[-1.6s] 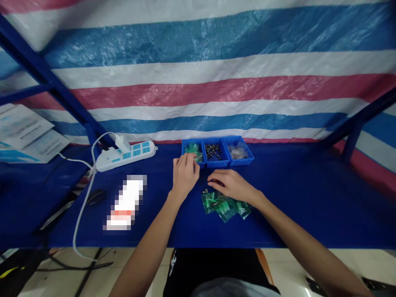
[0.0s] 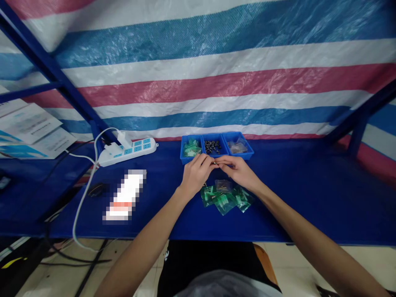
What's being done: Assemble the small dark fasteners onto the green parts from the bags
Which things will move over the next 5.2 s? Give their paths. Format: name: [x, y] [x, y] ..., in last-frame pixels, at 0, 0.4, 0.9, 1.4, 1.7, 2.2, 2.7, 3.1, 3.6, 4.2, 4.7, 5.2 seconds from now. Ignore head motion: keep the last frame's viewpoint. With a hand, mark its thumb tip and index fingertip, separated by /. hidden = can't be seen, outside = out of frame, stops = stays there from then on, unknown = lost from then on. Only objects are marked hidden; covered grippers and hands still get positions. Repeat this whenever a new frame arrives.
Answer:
clear bag of brownish parts: [223, 186] [223, 186] [223, 186] [223, 186] [223, 186] [223, 186] [223, 186] [223, 186] [221, 183] [223, 168] [215, 164] [219, 158]
left hand: [216, 164]/[213, 163] [214, 161]/[211, 163] [212, 161]/[216, 160] [214, 162]/[214, 163] [217, 164]/[215, 165] [213, 160]/[216, 161] [210, 160]/[213, 158] [207, 165]/[210, 165] [212, 173]/[212, 173] [216, 173]/[222, 164] [213, 162]/[212, 164] [209, 165]/[217, 156]
right hand: [218, 164]/[212, 163] [216, 166]/[211, 165] [217, 165]/[216, 169] [220, 162]/[215, 159] [218, 164]/[214, 163] [216, 163]/[215, 162] [219, 148]/[219, 145] [215, 175]/[212, 176] [223, 187]/[222, 180] [222, 163]/[221, 163] [221, 166]/[215, 165] [220, 159]/[220, 154]

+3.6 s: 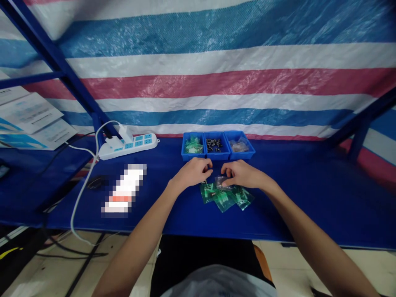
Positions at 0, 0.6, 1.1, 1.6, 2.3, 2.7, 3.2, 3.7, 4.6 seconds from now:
clear bag of brownish parts: [222, 181] [225, 166] [216, 161] [221, 156] [218, 158] [219, 156] [222, 161] [218, 157] [239, 152]
left hand: [212, 171]/[212, 171] [217, 170]/[223, 161] [214, 159]/[213, 162] [210, 162]/[219, 154] [216, 162]/[217, 155] [217, 164]/[217, 161] [221, 168]/[220, 165] [215, 160]/[219, 157] [211, 161]/[215, 160]
right hand: [223, 185]/[223, 178] [223, 160]/[223, 161] [222, 164]/[216, 163] [221, 157]/[221, 152] [219, 158]/[220, 162] [220, 157]/[220, 161] [220, 161]/[215, 158] [219, 159]/[219, 151] [230, 158]/[228, 153]

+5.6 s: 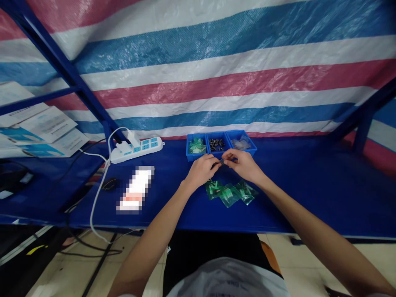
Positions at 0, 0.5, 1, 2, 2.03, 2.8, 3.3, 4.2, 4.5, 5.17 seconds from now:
clear bag of brownish parts: [223, 163] [222, 161] [226, 160] [225, 159] [225, 159] [224, 158] [223, 154] [241, 144] stops
small bag of green parts: [246, 192] [246, 192] [246, 192] [246, 192] [246, 192] [246, 192] [246, 192] [248, 193] [246, 185] [233, 169]
left hand: [220, 165]/[220, 166] [219, 165]/[219, 164] [225, 165]/[224, 153] [227, 167]/[223, 158] [226, 166]/[223, 159] [223, 162]/[224, 161] [217, 158]/[220, 152] [221, 171]/[221, 167] [223, 170]/[222, 169] [219, 166]/[219, 166]
right hand: [226, 162]/[222, 160] [226, 160]/[225, 161] [224, 155]/[225, 153] [225, 152]/[227, 161] [225, 152]/[227, 161] [225, 156]/[221, 159] [227, 153]/[227, 152] [237, 194]/[233, 180] [242, 182]/[238, 175] [234, 174]/[230, 166]

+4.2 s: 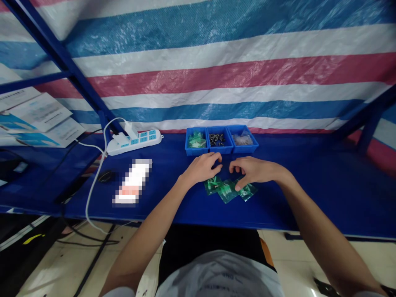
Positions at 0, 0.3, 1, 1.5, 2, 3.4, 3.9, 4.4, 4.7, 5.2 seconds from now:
small bag of green parts: [247, 190] [245, 181] [232, 165] [220, 161] [219, 160] [222, 154] [219, 157] [219, 150] [219, 149] [223, 151]
left hand: [220, 166]/[220, 163] [222, 166]/[221, 164] [218, 162]/[218, 161] [212, 163]/[216, 160] [213, 161]/[214, 161] [217, 159]/[221, 150] [211, 156]/[219, 153] [214, 152]/[212, 157] [215, 151]/[214, 145] [221, 160]/[225, 146]
right hand: [236, 190]/[232, 176] [241, 178]/[237, 171] [233, 170]/[229, 162] [221, 163]/[219, 162] [223, 161]/[218, 162] [222, 152]/[227, 154] [222, 154]/[224, 150] [219, 154]/[220, 157] [219, 153]/[223, 162] [221, 152]/[225, 162]

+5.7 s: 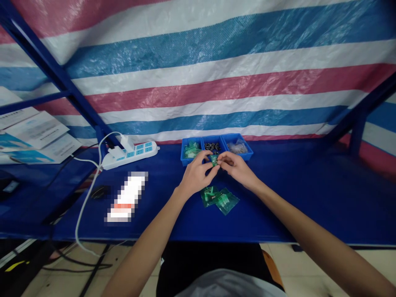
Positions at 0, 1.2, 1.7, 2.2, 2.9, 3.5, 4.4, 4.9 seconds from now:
small bag of green parts: [214, 160] [215, 159] [211, 150] [193, 150] stops
small dark fastener: [204, 186] [204, 186] [204, 186] [204, 186] [204, 186] [213, 172] [213, 169] [213, 167]
left hand: [219, 167]/[216, 171] [213, 167]/[213, 157] [206, 157]/[208, 151] [188, 145]/[190, 141] [207, 187]/[208, 179] [211, 175]/[211, 176] [213, 172]/[212, 170] [213, 169]/[214, 167]
right hand: [217, 162]/[219, 162] [218, 160]/[222, 166] [217, 161]/[217, 153] [215, 169]/[212, 167] [213, 175]/[210, 178] [217, 175]/[216, 178] [216, 168]/[214, 172] [214, 168]/[214, 172]

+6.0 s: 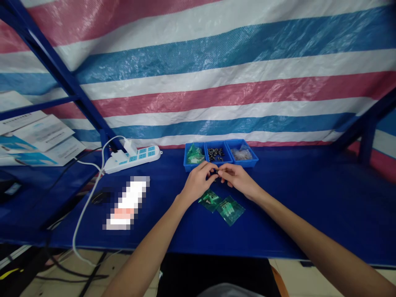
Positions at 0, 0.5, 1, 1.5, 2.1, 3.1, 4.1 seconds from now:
left hand: [217, 175]/[219, 170] [217, 171]/[217, 176] [216, 170]/[217, 174] [218, 171]/[218, 175] [218, 169]/[217, 176] [214, 181]/[214, 181] [213, 176]/[218, 173]

